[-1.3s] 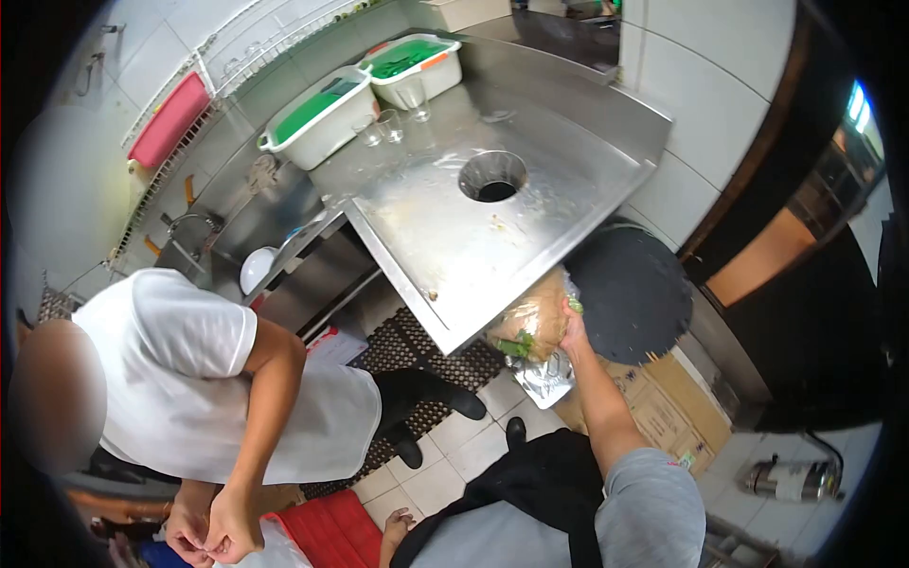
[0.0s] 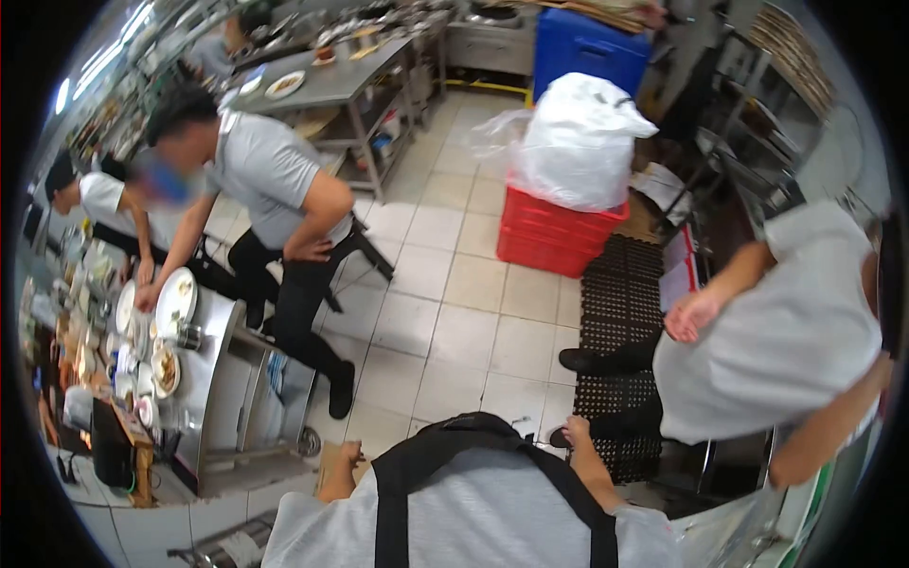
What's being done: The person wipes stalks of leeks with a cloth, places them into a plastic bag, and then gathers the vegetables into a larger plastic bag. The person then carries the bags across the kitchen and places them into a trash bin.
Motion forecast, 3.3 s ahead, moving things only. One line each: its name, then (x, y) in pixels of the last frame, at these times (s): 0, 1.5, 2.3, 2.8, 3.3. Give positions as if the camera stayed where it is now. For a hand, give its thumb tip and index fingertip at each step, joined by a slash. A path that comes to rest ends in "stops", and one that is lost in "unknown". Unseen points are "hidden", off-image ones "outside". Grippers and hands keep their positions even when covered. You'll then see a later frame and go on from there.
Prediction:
left hand: (375, 454)/(371, 452) (279, 135)/(273, 132) (263, 118)/(259, 119) (141, 265)/(141, 260) (172, 244)/(171, 242)
right hand: (564, 416)/(562, 416) (387, 143)/(390, 147) (287, 145)/(288, 150) (250, 176)/(252, 178) (239, 170)/(241, 171)

